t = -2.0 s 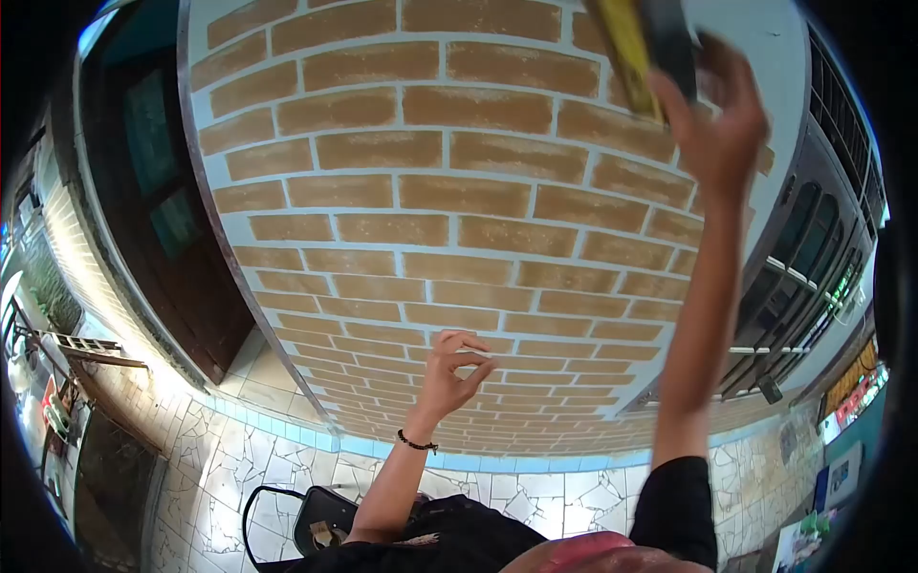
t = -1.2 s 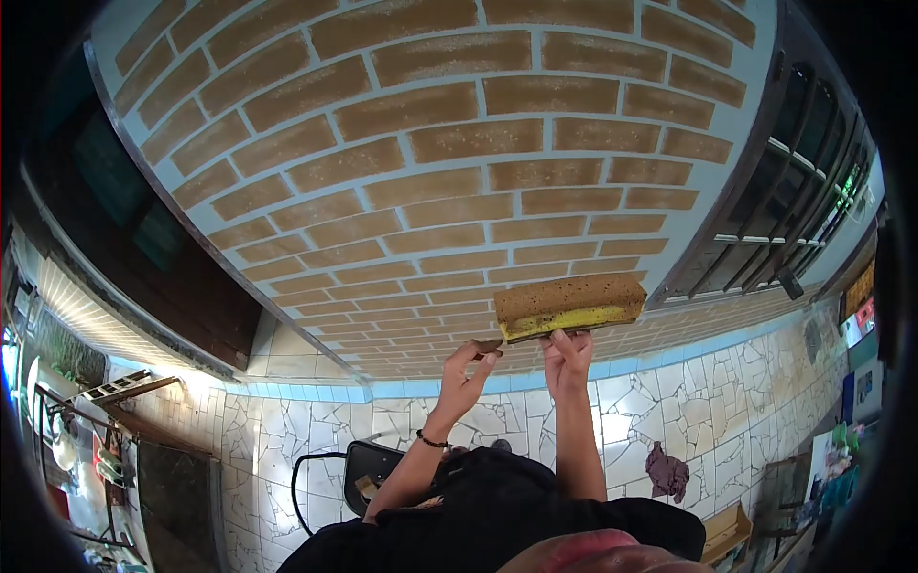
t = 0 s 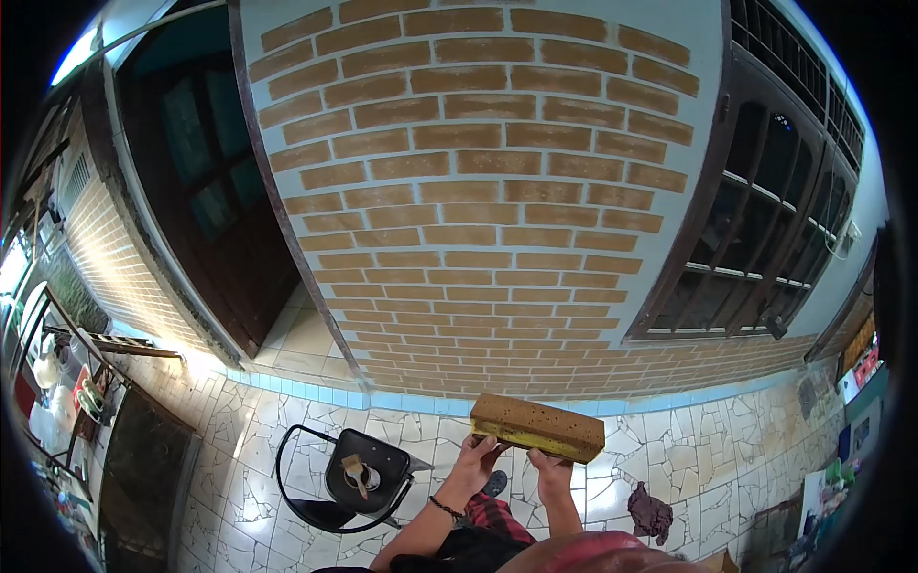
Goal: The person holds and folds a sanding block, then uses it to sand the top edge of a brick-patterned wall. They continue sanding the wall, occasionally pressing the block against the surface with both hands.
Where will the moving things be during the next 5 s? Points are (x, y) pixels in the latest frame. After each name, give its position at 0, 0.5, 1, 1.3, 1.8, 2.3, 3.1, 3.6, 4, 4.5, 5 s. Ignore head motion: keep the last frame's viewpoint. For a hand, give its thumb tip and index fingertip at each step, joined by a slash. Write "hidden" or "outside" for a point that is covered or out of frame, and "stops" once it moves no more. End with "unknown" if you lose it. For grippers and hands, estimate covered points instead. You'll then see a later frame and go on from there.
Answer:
yellow and brown sponge block with black backing: (538, 428) (566, 424) (593, 419) (591, 417) (589, 422) (591, 425) stops
left hand: (491, 439)/(495, 424) (521, 444)/(523, 426) (576, 445)/(568, 423) (573, 445)/(562, 421) (575, 446)/(562, 425) (574, 452)/(562, 428) (577, 454)/(564, 429) (576, 455)/(563, 431) (574, 456)/(561, 432) (580, 455)/(566, 431) (582, 452)/(569, 429)
right hand: (527, 454)/(547, 428) (581, 454)/(594, 428) (613, 444)/(620, 417) (616, 440)/(621, 411) (612, 444)/(617, 417) (614, 449)/(620, 421) (616, 453)/(619, 422) (616, 452)/(621, 424) (614, 454)/(618, 423) (616, 454)/(620, 423) (621, 451)/(622, 421)

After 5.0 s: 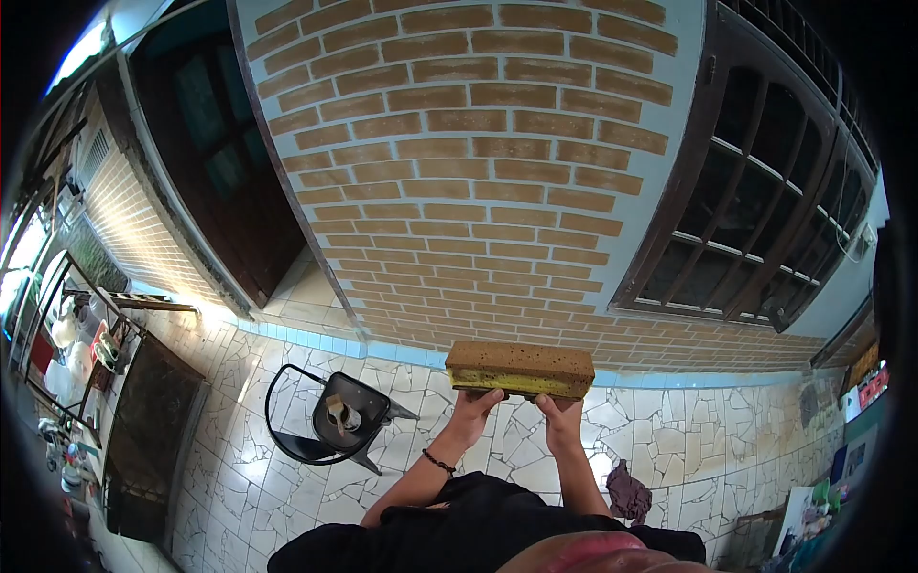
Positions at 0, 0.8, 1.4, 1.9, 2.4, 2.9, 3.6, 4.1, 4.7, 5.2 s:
yellow and brown sponge block with black backing: (519, 370) (528, 377) (543, 379) (550, 364) (534, 324) (484, 180) outside stops
left hand: (499, 392)/(494, 369) (511, 402)/(503, 380) (527, 404)/(519, 382) (531, 389)/(529, 377) (515, 340)/(515, 341) (470, 187)/(481, 197) (405, 71)/(401, 70) (423, 85)/(422, 79) (425, 91)/(425, 86) (427, 77)/(428, 72)
right hand: (537, 399)/(549, 370) (551, 401)/(557, 376) (566, 400)/(571, 379) (578, 397)/(581, 377) (562, 351)/(566, 343) (516, 192)/(503, 188) outside stops

